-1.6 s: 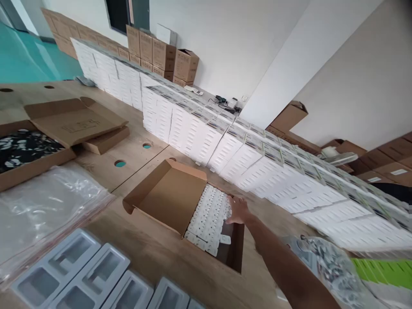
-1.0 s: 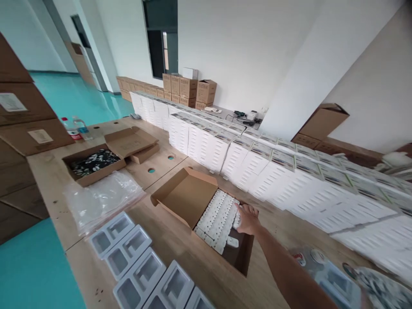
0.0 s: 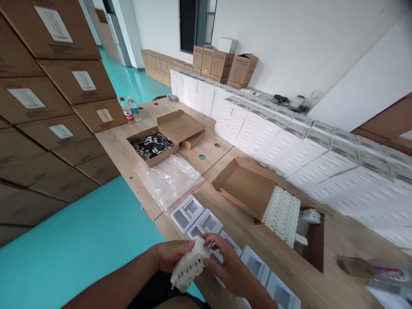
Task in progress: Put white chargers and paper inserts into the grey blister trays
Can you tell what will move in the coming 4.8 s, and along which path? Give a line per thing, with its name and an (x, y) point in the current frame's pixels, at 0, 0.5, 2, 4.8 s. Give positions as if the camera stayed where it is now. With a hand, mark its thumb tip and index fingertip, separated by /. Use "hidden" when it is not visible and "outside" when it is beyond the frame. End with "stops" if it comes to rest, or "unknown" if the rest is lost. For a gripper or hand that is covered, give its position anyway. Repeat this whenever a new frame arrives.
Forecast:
bunch of white chargers: (190, 264) (169, 227) (204, 266) hidden
bunch of white chargers: (312, 216) (312, 216) (312, 216) (301, 235)
left hand: (195, 243)/(205, 258) (178, 213)/(178, 222) (223, 242)/(221, 261) unknown
right hand: (211, 262)/(207, 249) (192, 210)/(191, 203) (231, 255)/(230, 246) (307, 239)/(303, 217)

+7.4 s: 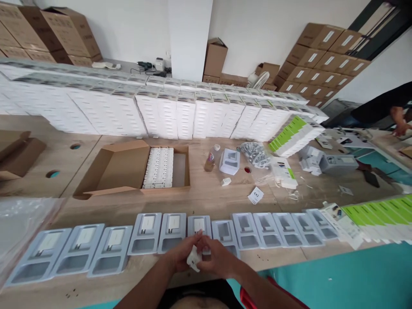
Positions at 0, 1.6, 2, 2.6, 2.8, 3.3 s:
white charger: (226, 181) (226, 181) (223, 183) (246, 237) (245, 223) (242, 226)
right hand: (202, 264)/(199, 253) (181, 181)/(181, 177) (227, 182)/(223, 178) (260, 241)/(257, 232) (258, 228)/(254, 219) (251, 231)/(248, 224)

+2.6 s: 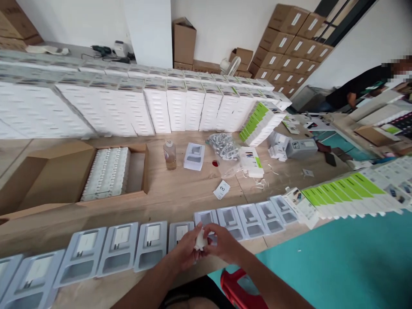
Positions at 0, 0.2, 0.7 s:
white charger: (201, 240) (207, 223) (205, 226)
left hand: (199, 221)/(209, 233) (208, 231)/(212, 241) (207, 244)/(211, 249)
right hand: (209, 246)/(206, 236) (215, 228)/(211, 219) (208, 232)/(206, 225)

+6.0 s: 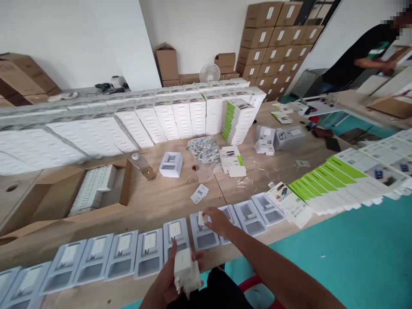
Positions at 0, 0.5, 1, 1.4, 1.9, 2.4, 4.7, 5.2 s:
bunch of white chargers: (187, 271) (203, 256) (218, 243) (239, 244) (224, 245) (248, 239) hidden hidden
white charger: hidden hidden hidden hidden hidden (245, 221) (244, 213) (244, 213)
right hand: (208, 223)/(204, 216) (228, 218)/(227, 208) (250, 225)/(250, 210) (250, 243)/(245, 234) (227, 222)/(222, 216) (254, 224)/(249, 218) (232, 180)/(229, 181) (206, 197)/(198, 192)

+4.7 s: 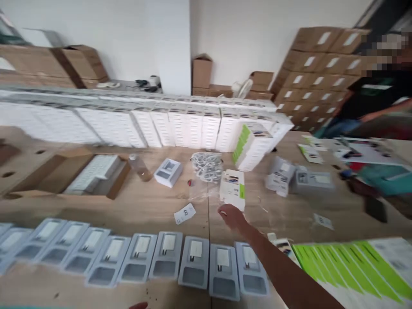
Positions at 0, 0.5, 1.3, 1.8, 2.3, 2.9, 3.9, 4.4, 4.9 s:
stack of paper inserts: (185, 214) (182, 219) (166, 290) (143, 277) (115, 294) (131, 264) (139, 262) (146, 259) (136, 259)
right hand: (222, 213)/(218, 213) (188, 221)/(183, 212) (169, 279)/(167, 269) unknown

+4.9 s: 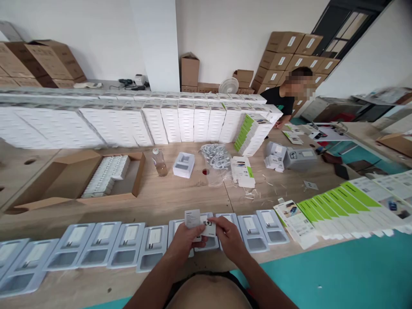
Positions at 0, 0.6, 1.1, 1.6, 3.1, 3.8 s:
stack of paper inserts: (198, 224) (199, 224) (205, 227) (208, 229) (192, 226) (191, 228)
left hand: (205, 224)/(207, 223) (208, 225)/(206, 227) (210, 227)/(205, 236) (215, 229)/(210, 237) (199, 229)/(201, 223) (198, 230)/(199, 224)
right hand: (216, 225)/(208, 220) (210, 226)/(211, 232) (216, 229)/(216, 235) (225, 231)/(227, 234) (283, 234)/(280, 227) (277, 230)/(273, 230)

